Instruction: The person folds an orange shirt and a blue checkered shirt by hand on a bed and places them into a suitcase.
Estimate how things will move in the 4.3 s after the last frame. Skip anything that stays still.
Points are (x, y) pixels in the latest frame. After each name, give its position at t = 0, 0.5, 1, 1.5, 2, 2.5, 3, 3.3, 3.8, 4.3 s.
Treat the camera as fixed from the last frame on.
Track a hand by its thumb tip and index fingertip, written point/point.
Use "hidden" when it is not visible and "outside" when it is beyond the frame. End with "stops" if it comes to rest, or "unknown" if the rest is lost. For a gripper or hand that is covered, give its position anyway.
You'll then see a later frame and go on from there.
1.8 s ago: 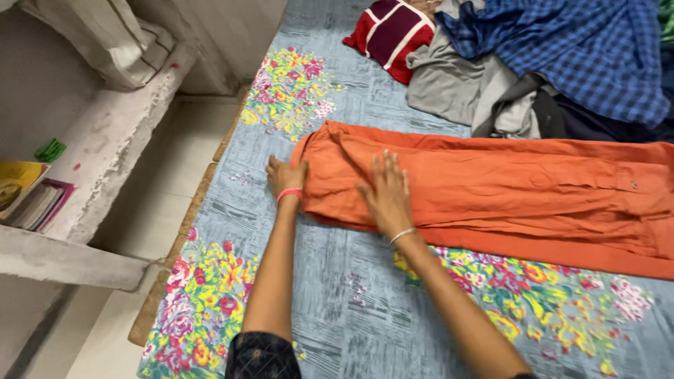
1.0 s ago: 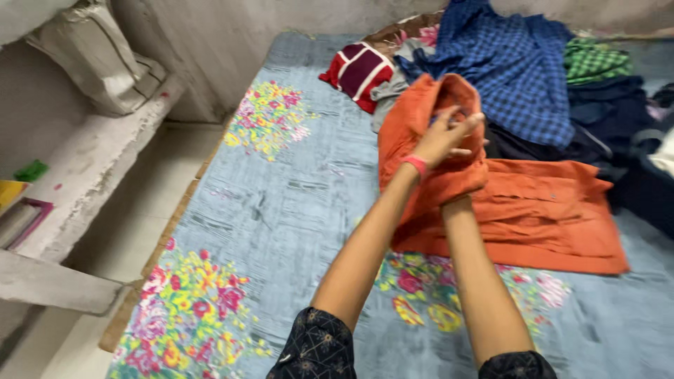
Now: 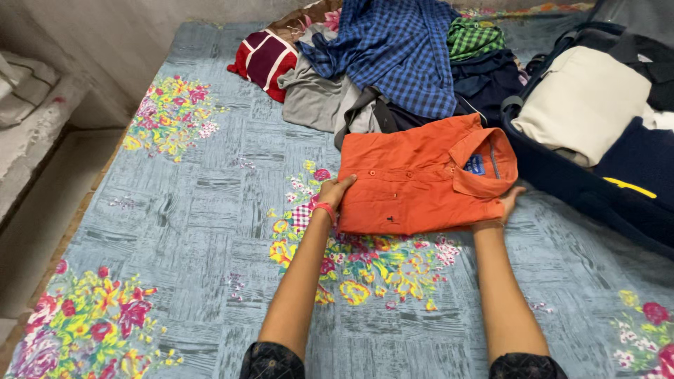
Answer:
orange shirt: (423, 179) (374, 205) (370, 207) (373, 211) (376, 219) (368, 206) (364, 204) (367, 203) (382, 204) (380, 201)
left hand: (355, 176)/(351, 182) (295, 204)/(292, 207) (306, 165)/(304, 159) (317, 169)/(313, 167) (298, 174)/(296, 174) (327, 181)/(317, 163) (332, 214)/(322, 190) (326, 218)/(314, 193) (334, 220)/(320, 197) (334, 221)/(318, 198)
right hand: (530, 181)/(498, 155) (479, 196)/(443, 178) (410, 150)/(406, 137) (410, 164)/(421, 159) (402, 162)/(413, 159) (354, 185)/(364, 162) (373, 237)/(378, 200) (381, 228)/(387, 205) (291, 171)/(305, 163) (292, 166)/(302, 163)

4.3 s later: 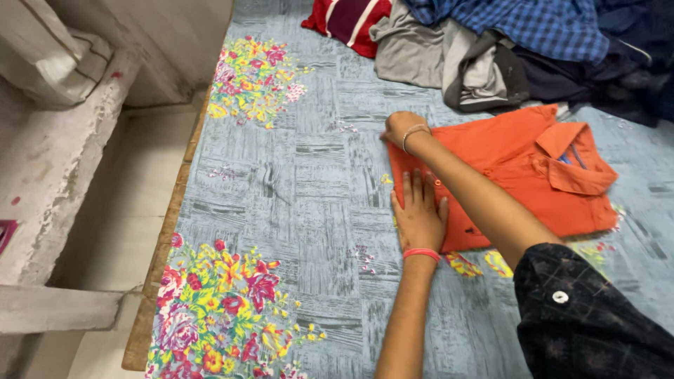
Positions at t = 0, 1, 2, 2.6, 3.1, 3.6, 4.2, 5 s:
orange shirt: (499, 177) (490, 183) (494, 180) (485, 182) (499, 148) (487, 89) (480, 180) (481, 184)
left hand: (446, 200)/(427, 174) (453, 221)/(448, 193) (458, 155)/(452, 143) (462, 125)/(449, 127) (426, 99)/(410, 117) (405, 127)/(399, 131) (454, 180)/(431, 159) (469, 183)/(437, 155)
right hand: (381, 137)/(391, 133) (517, 205)/(505, 197) (500, 221)/(493, 216) (506, 227)/(496, 223) (605, 108)/(590, 107) (575, 103)/(566, 109) (522, 172)/(535, 149) (480, 128)/(478, 118)

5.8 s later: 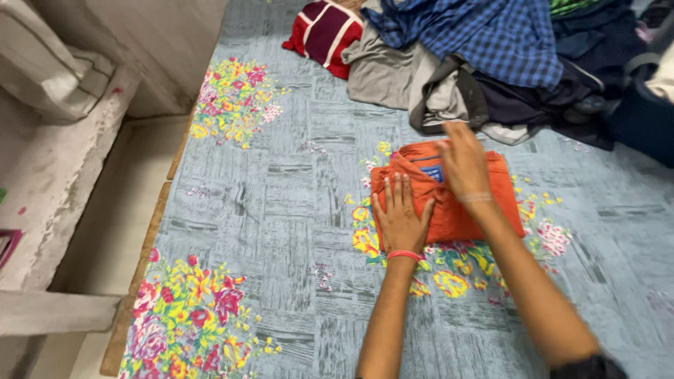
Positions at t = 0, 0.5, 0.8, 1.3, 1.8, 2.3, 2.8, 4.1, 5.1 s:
orange shirt: (442, 198) (441, 193) (438, 189) (437, 200) (580, 187) outside outside outside outside
left hand: (433, 200)/(403, 175) (427, 198)/(402, 171) (398, 194)/(372, 178) (391, 204)/(388, 201) (497, 171)/(494, 165) outside outside outside outside
right hand: (440, 146)/(447, 128) (474, 215)/(501, 185) (488, 214)/(507, 188) (495, 208)/(489, 202) outside/(666, 193) outside outside outside outside

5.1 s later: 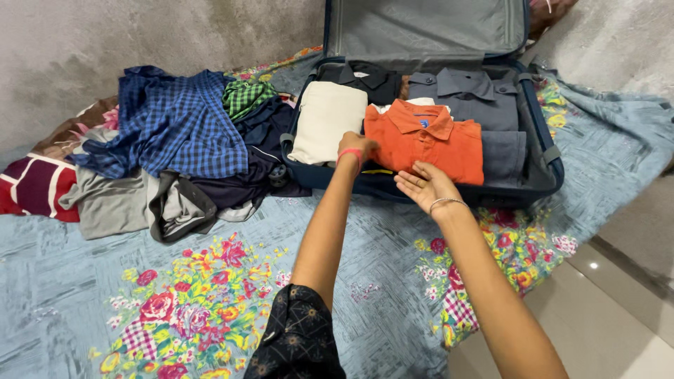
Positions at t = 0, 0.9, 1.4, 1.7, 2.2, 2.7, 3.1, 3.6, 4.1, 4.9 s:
orange shirt: (424, 142) (438, 139) (417, 92) (402, 139) (404, 137) (398, 133) (396, 135) (404, 124) (377, 127) (377, 127)
left hand: (377, 146)/(368, 147) (378, 131)/(385, 138) (332, 118)/(360, 134) (372, 133)/(362, 132) (376, 110)/(365, 87) (392, 123)/(381, 104) (394, 126)/(381, 104) (398, 168)/(389, 157) (364, 190)/(359, 160) (216, 224)/(200, 195)
right hand: (420, 162)/(412, 165) (458, 138)/(448, 144) (458, 82)/(452, 81) (430, 121)/(431, 116) (423, 115)/(436, 93) (394, 124)/(403, 110) (394, 128)/(401, 112) (405, 174)/(412, 163) (385, 196)/(389, 165) (228, 221)/(222, 205)

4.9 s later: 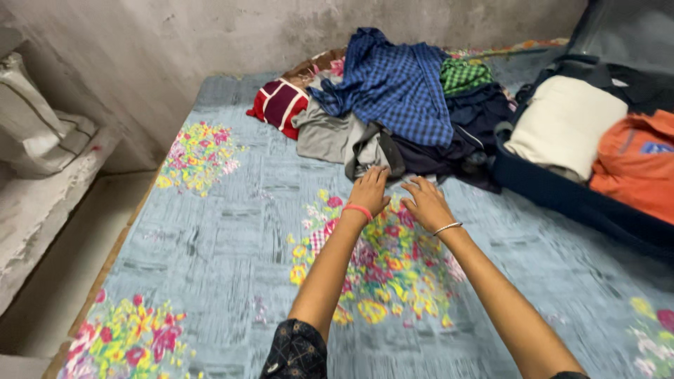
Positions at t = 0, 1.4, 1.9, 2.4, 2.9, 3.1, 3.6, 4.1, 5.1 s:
blue checkered shirt: (392, 86) (376, 146) (381, 152) (398, 184) (404, 190) (403, 195) (385, 200) (346, 228) (394, 213)
left hand: (389, 199)/(387, 169) (390, 269)/(402, 269) (380, 222)/(368, 190) (420, 238)/(408, 245) (374, 149)/(370, 138) (374, 136)/(384, 119) (317, 205)/(313, 198) (285, 209)/(278, 202) (366, 215)/(373, 201)
right hand: (404, 200)/(403, 185) (396, 229)/(419, 209) (386, 251)/(384, 247) (440, 211)/(472, 197) (451, 213)/(463, 198) (449, 212)/(458, 208) (429, 220)/(432, 214) (322, 256)/(317, 251) (400, 224)/(397, 212)

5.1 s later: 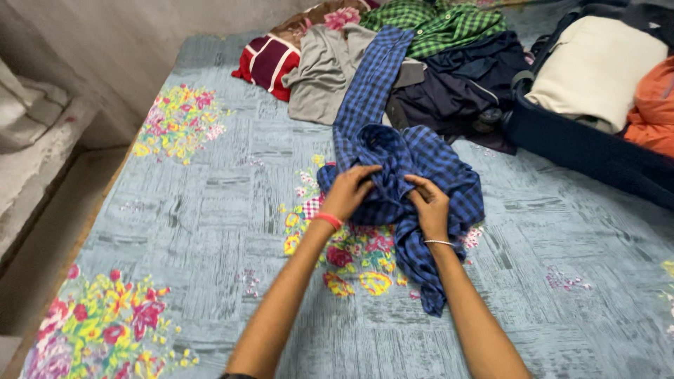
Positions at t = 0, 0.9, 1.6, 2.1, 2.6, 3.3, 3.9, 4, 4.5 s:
blue checkered shirt: (405, 179) (415, 190) (408, 190) stops
left hand: (374, 183)/(381, 166) (394, 198)/(396, 189) (391, 193)/(386, 191) (394, 197)/(391, 194) (396, 198)/(393, 194) (399, 204)/(394, 197) (393, 200)/(392, 196) (392, 198)/(392, 195) (397, 205)/(396, 200)
right hand: (412, 192)/(408, 179) (398, 200)/(396, 196) (398, 210)/(400, 204) (403, 202)/(406, 196) (405, 199)/(405, 193) (406, 200)/(405, 194) (401, 202)/(403, 195) (402, 204)/(404, 197) (406, 205)/(408, 202)

